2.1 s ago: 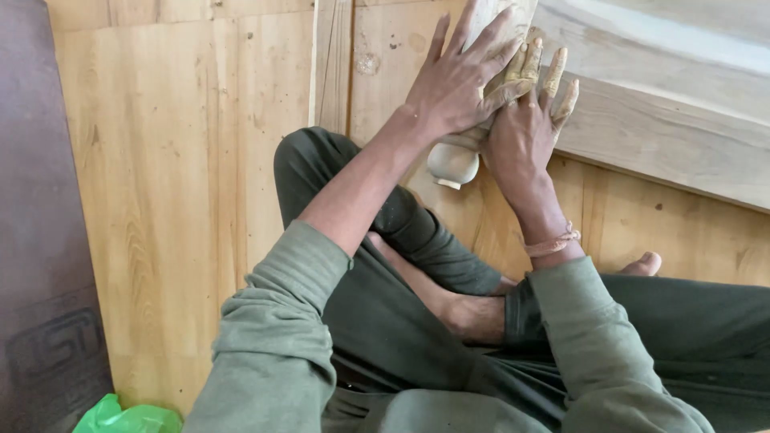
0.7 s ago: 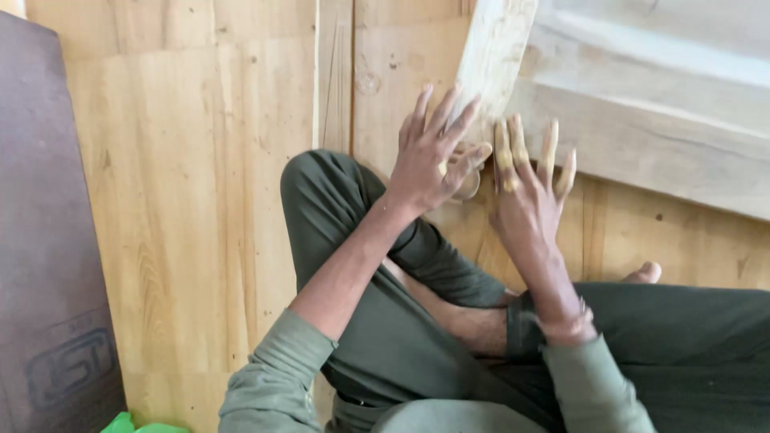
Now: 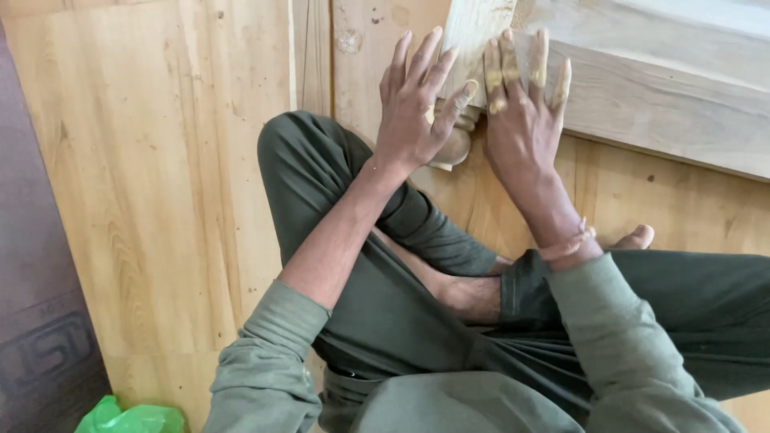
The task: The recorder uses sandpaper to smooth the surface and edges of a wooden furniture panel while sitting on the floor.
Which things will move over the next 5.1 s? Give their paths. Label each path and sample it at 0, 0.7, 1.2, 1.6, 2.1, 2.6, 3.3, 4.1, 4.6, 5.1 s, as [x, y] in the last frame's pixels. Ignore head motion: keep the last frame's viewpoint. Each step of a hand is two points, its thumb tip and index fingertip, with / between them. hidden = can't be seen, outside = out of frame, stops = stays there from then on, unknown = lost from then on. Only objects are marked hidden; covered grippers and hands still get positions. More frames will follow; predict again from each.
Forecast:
folded maroon sandpaper: hidden hidden [505, 123] [508, 101] [556, 84] [530, 118] [506, 80] [506, 31] [511, 37] [509, 49]
left hand: [466, 96]/[449, 50] [460, 86]/[442, 45] [489, 119]/[498, 96] [491, 110]/[506, 84] [532, 130]/[528, 95] [513, 143]/[530, 101] [490, 108]/[482, 102] [495, 89]/[489, 24] [516, 107]/[505, 17] [514, 119]/[501, 31]
right hand: [501, 119]/[497, 88] [514, 178]/[500, 135] [513, 128]/[557, 93] [486, 136]/[523, 84] [557, 91]/[545, 94] [561, 76]/[524, 109] [546, 89]/[579, 50] [496, 85]/[502, 33] [494, 91]/[506, 37] [491, 110]/[500, 65]

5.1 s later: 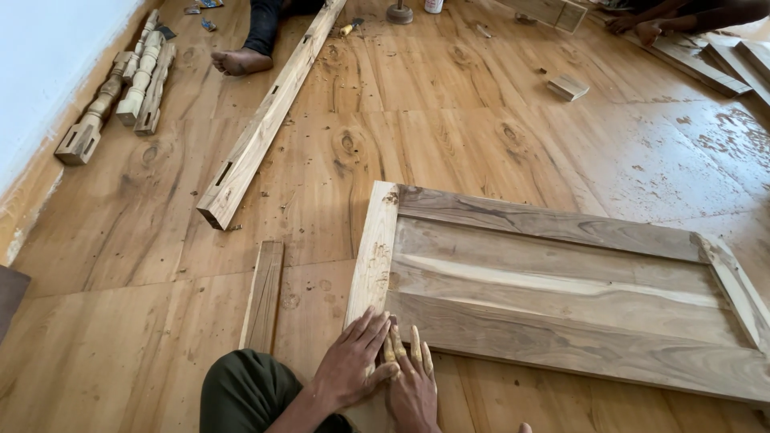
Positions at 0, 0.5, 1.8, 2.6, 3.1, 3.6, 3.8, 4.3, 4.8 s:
folded maroon sandpaper: [390, 327] [391, 310] [386, 309] [378, 298] [386, 304] [388, 315] [382, 295] [386, 304] [395, 302]
left hand: [398, 366]/[383, 318] [403, 351]/[383, 306] [401, 345]/[375, 303] [392, 344]/[370, 305] [402, 342]/[378, 300] [405, 358]/[379, 314] [398, 336]/[375, 295] [399, 347]/[377, 301] [404, 343]/[384, 299]
right hand: [390, 368]/[389, 337] [379, 368]/[388, 325] [382, 352]/[382, 312] unknown

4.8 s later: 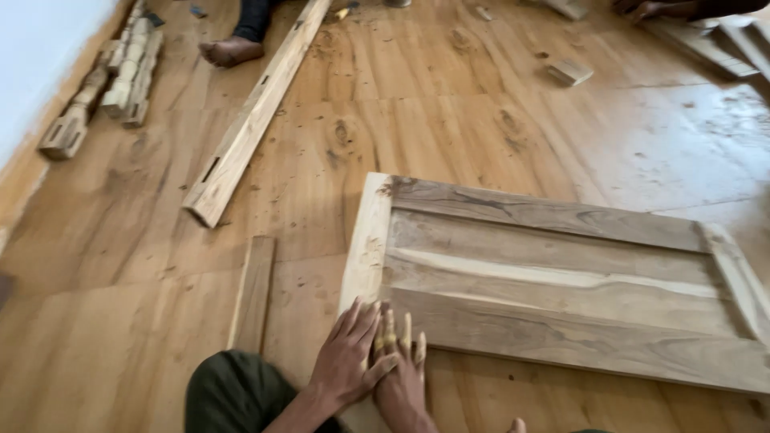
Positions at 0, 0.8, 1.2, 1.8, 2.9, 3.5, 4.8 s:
folded maroon sandpaper: [384, 309] [369, 301] [374, 314] [374, 324] [377, 275] [362, 302] [421, 346]
left hand: [394, 353]/[372, 307] [384, 339]/[360, 301] [390, 350]/[363, 309] [390, 361]/[364, 321] [389, 303]/[368, 274] [381, 340]/[356, 297] [357, 342]/[327, 324]
right hand: [371, 357]/[378, 315] [358, 354]/[366, 310] [369, 363]/[370, 318] [371, 367]/[373, 328] [363, 327]/[373, 282] [365, 348]/[361, 311] [429, 363]/[430, 345]

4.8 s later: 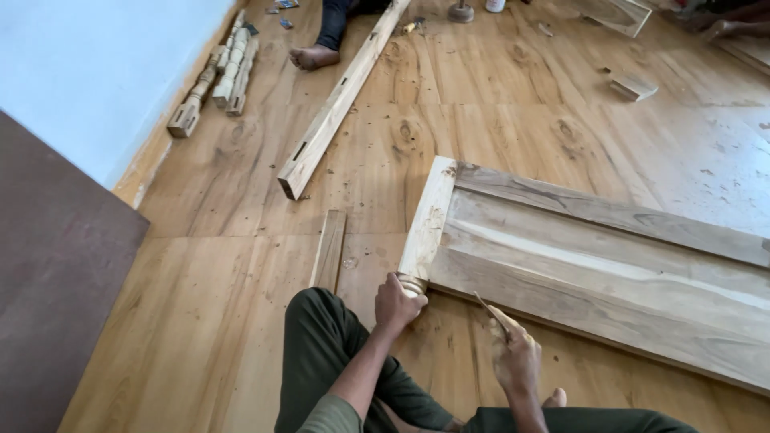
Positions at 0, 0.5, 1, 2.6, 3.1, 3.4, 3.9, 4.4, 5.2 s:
folded maroon sandpaper: [486, 306] [511, 275] [532, 212] hidden hidden hidden [480, 156] [456, 161] [468, 146]
left hand: [424, 298]/[397, 279] [426, 287]/[399, 261] [478, 210]/[483, 205] [455, 160]/[448, 161] [454, 157]/[450, 160] [459, 166]/[446, 163] [456, 179]/[455, 167] [446, 157]/[450, 147] [458, 156]/[459, 152]
right hand: [493, 320]/[495, 306] [515, 284]/[514, 277] [534, 218]/[530, 217] unknown

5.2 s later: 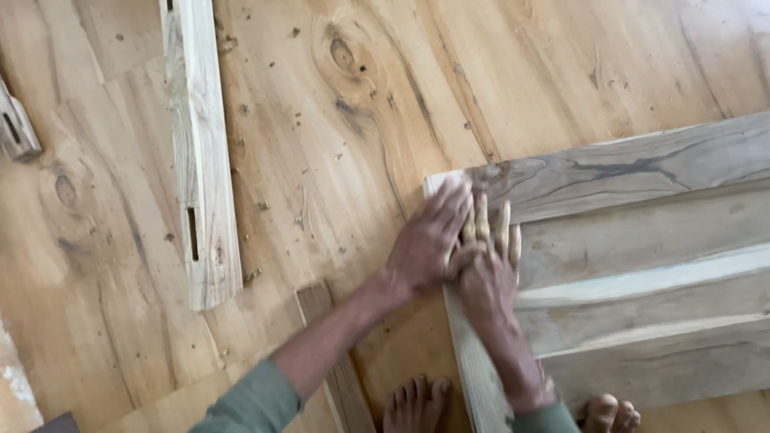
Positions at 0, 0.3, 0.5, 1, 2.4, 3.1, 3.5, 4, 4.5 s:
folded maroon sandpaper: [479, 191] [482, 160] [482, 209] [480, 203] [482, 167] [487, 226] [488, 174] [490, 170] [488, 190]
left hand: [483, 256]/[465, 202] [489, 225]/[467, 174] [488, 272]/[466, 209] [491, 266]/[469, 202] [496, 222]/[469, 171] [495, 292]/[472, 223] [496, 244]/[471, 185] [498, 239]/[473, 181] [501, 217]/[476, 171]
right hand: [456, 248]/[473, 211] [457, 223]/[470, 191] [463, 258]/[475, 223] [459, 260]/[472, 217] [458, 221]/[476, 177] [457, 274]/[471, 239] [457, 238]/[467, 211] [462, 226]/[479, 186] [468, 216]/[476, 181]

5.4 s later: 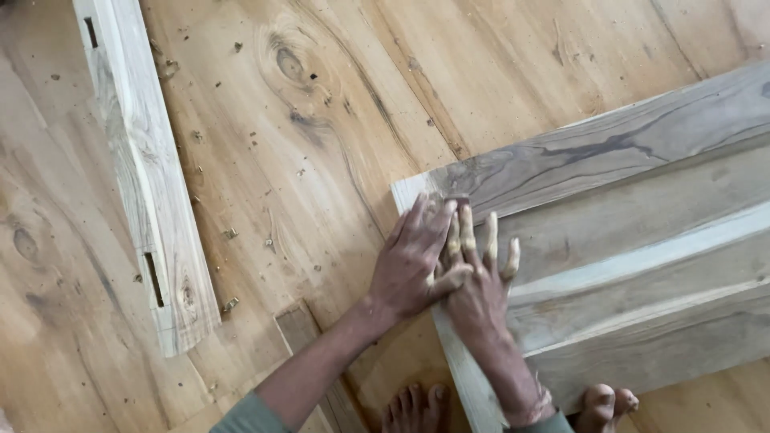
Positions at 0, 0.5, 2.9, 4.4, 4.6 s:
folded maroon sandpaper: [458, 206] [460, 209] [450, 248] [454, 200] [445, 166]
left hand: [470, 265]/[447, 201] [472, 271]/[448, 210] [421, 237]/[433, 231] [436, 250]/[441, 213] [434, 220]/[438, 183]
right hand: [437, 254]/[454, 216] [437, 263]/[458, 219] [461, 244]/[463, 240] [448, 249]/[453, 205] [452, 218]/[450, 177]

